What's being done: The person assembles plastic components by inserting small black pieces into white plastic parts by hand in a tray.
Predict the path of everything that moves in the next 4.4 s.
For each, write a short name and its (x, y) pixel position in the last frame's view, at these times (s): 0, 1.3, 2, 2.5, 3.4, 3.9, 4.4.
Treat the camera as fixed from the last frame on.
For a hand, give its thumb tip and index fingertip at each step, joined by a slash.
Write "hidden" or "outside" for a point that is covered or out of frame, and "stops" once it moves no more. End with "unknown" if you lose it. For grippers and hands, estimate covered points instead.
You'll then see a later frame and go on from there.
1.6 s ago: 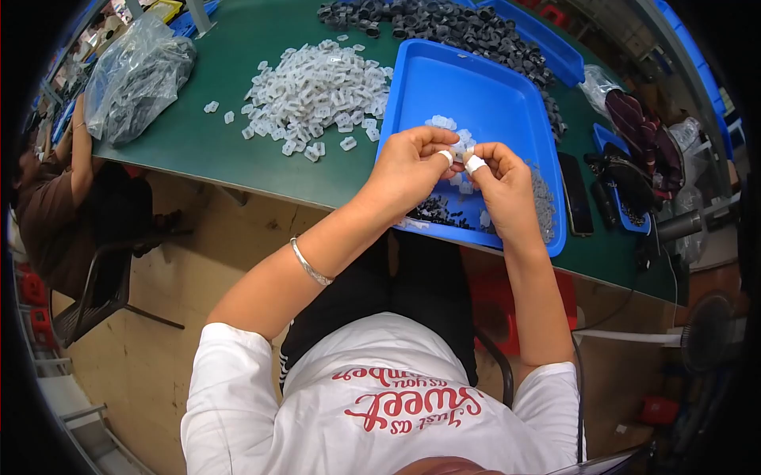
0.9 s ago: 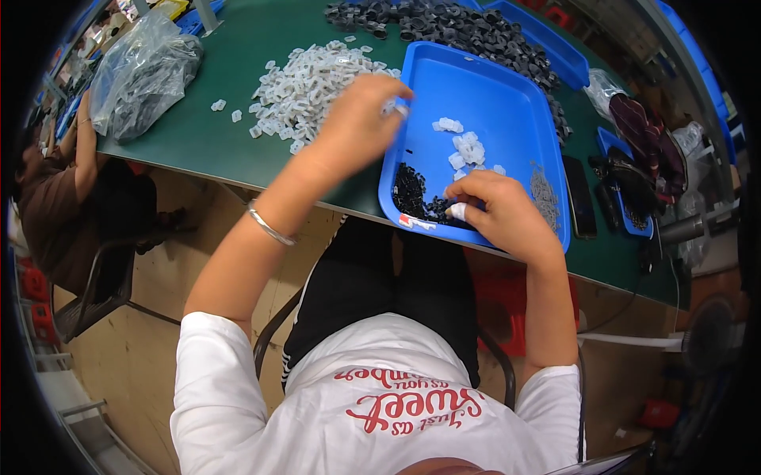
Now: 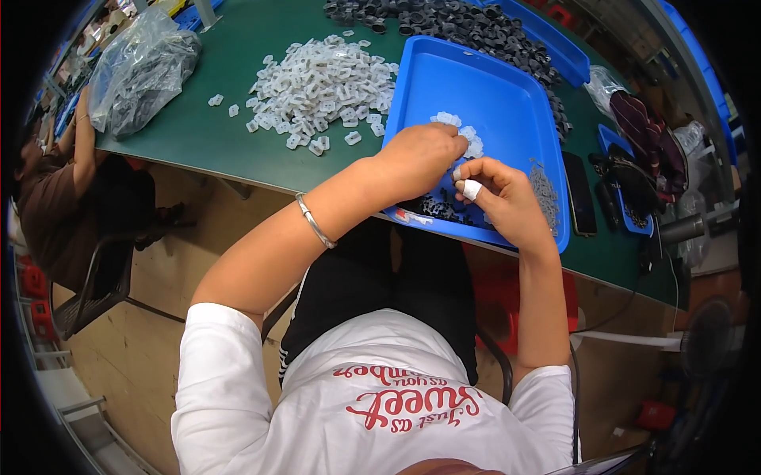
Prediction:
left hand: (443, 161)/(450, 157) (454, 161)/(468, 146) (472, 154)/(474, 146) (478, 158)/(479, 150) (458, 143)/(457, 138) (453, 150)/(461, 143) (456, 160)/(470, 152)
right hand: (463, 185)/(459, 178) (482, 161)/(485, 147) (486, 156)/(495, 149) (487, 157)/(500, 145) (462, 195)/(462, 190) (487, 162)/(484, 157) (484, 166)/(482, 157)

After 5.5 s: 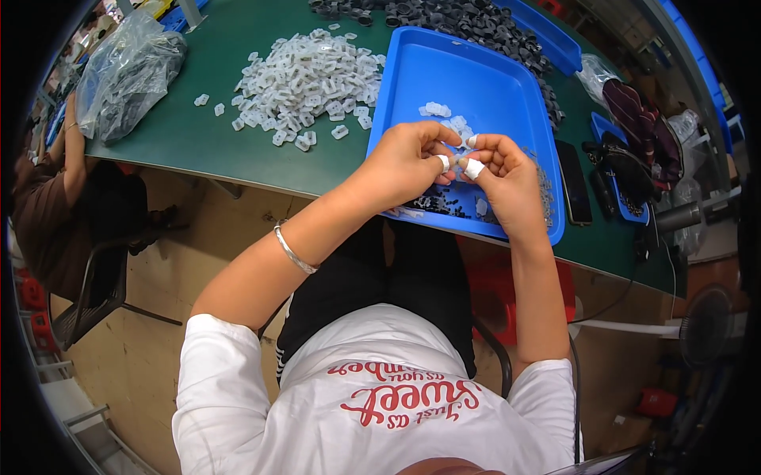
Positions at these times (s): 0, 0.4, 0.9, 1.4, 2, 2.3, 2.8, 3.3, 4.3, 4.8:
left hand: (447, 160)/(457, 147) (452, 155)/(456, 145) (461, 160)/(461, 154) (309, 45)/(318, 30) (437, 168)/(454, 159) (441, 152)/(445, 137) (434, 147)/(443, 127) (446, 136)/(451, 144) (446, 136)/(447, 138) (446, 150)/(455, 136)
right hand: (466, 159)/(469, 145) (470, 159)/(470, 149) (470, 158)/(465, 149) (498, 165)/(494, 158) (462, 196)/(453, 188) (464, 192)/(456, 187) (453, 191)/(445, 186) (473, 149)/(470, 145) (470, 150)/(469, 140) (474, 157)/(471, 139)

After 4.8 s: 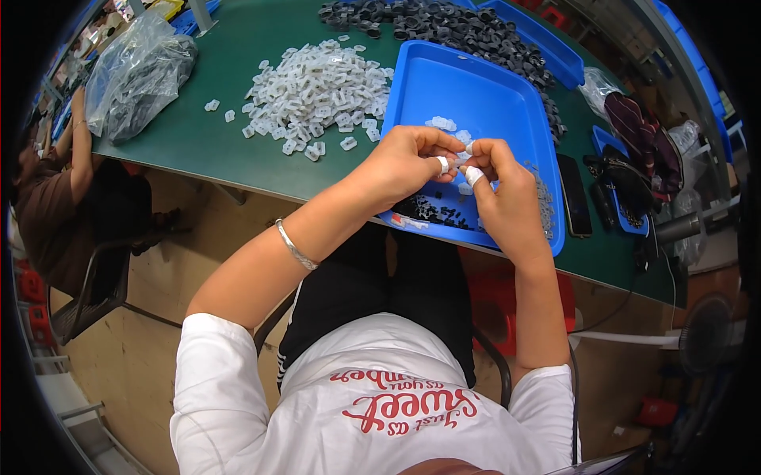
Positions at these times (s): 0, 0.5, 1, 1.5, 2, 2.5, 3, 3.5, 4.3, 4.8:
white plastic part: (459, 159) (460, 170) (465, 176) (464, 168) (466, 161) (448, 145) (447, 139) (460, 153) (472, 154) (472, 153)
left hand: (450, 164)/(459, 150) (449, 170)/(460, 158) (459, 182)/(464, 163) (458, 172)/(462, 163) (457, 166)/(460, 152) (447, 148)/(452, 136) (441, 136)/(449, 124) (450, 155)/(456, 145) (465, 154)/(473, 141) (461, 153)/(467, 146)
right hand: (477, 171)/(475, 153) (479, 175)/(480, 161) (481, 178)/(482, 159) (477, 197)/(468, 191) (475, 193)/(467, 189) (468, 185)/(462, 177) (454, 172)/(453, 165) (479, 155)/(478, 152) (478, 162)/(477, 148) (483, 157)/(487, 146)

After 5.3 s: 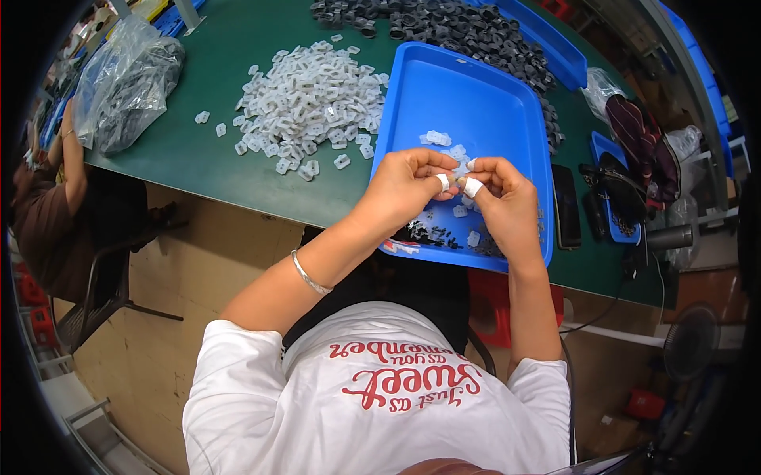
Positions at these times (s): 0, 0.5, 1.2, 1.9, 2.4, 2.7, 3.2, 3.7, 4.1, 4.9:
white plastic part: hidden hidden hidden (442, 174) (450, 188) (451, 187) (455, 182) (459, 183) (460, 183) (443, 167)
left hand: (450, 179)/(453, 167) (454, 179)/(455, 169) (351, 102)/(362, 84) (432, 180)/(440, 169) (444, 192)/(448, 181) (441, 187)/(452, 178) (449, 185)/(453, 178) (457, 181)/(458, 177) (458, 181)/(459, 175) (439, 167)/(443, 161)
right hand: (469, 181)/(470, 168) (470, 185)/(471, 171) (455, 229)/(447, 217) (466, 208)/(466, 203) (471, 196)/(471, 185) (468, 194)/(471, 182) (471, 188)/(477, 179) (469, 184)/(478, 176) (474, 180)/(488, 170) (481, 227)/(484, 220)

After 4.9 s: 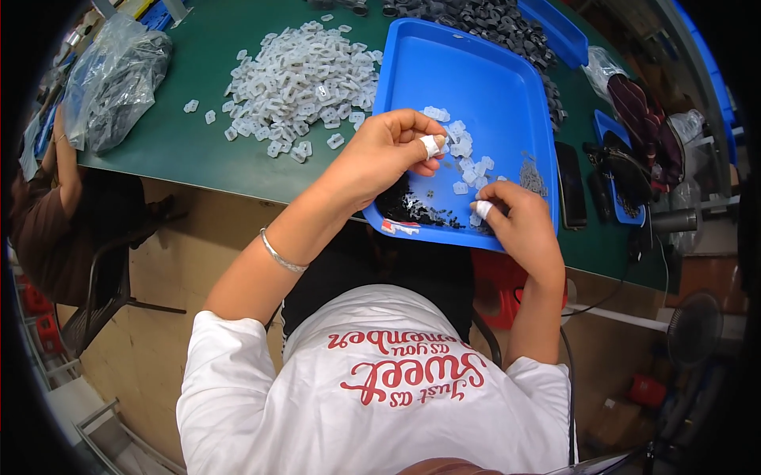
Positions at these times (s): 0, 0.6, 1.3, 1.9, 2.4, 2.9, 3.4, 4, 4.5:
white plastic part: (444, 144) (456, 162) (457, 167) (461, 173) (462, 178) (466, 173) hidden hidden hidden
left hand: (439, 143)/(443, 138) (455, 165)/(464, 154) (454, 171)/(460, 163) (448, 175)/(459, 156) (453, 183)/(461, 165) (457, 175)/(463, 164) (307, 53)/(313, 39) (417, 147)/(422, 138) (448, 168)/(452, 154)
right hand: (485, 207)/(487, 199) (484, 191)/(484, 187) (486, 179)/(483, 169) (468, 182)/(474, 168) (473, 183)/(478, 166) (477, 178)/(473, 171) (456, 205)/(446, 194) (459, 190)/(454, 180) (470, 180)/(471, 168)

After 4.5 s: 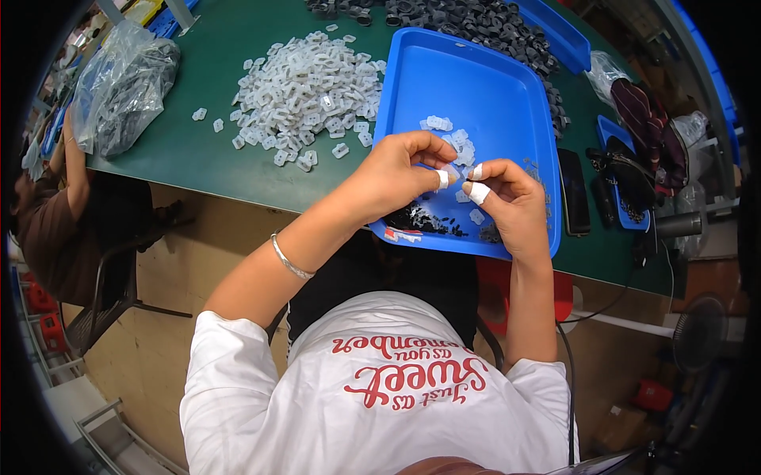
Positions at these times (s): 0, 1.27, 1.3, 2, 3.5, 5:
white plastic part: (452, 173) (468, 181) (470, 183) (463, 178) (461, 183) (461, 173)
left hand: (450, 176)/(453, 162) (459, 192)/(472, 172) (459, 192)/(471, 172) (461, 180)/(468, 174) (458, 186)/(469, 178) (455, 177)/(457, 160)
right hand: (471, 188)/(473, 176) (481, 193)/(487, 170) (481, 195)/(485, 172) (503, 204)/(500, 195) (504, 186)/(501, 179) (470, 169)/(469, 170)

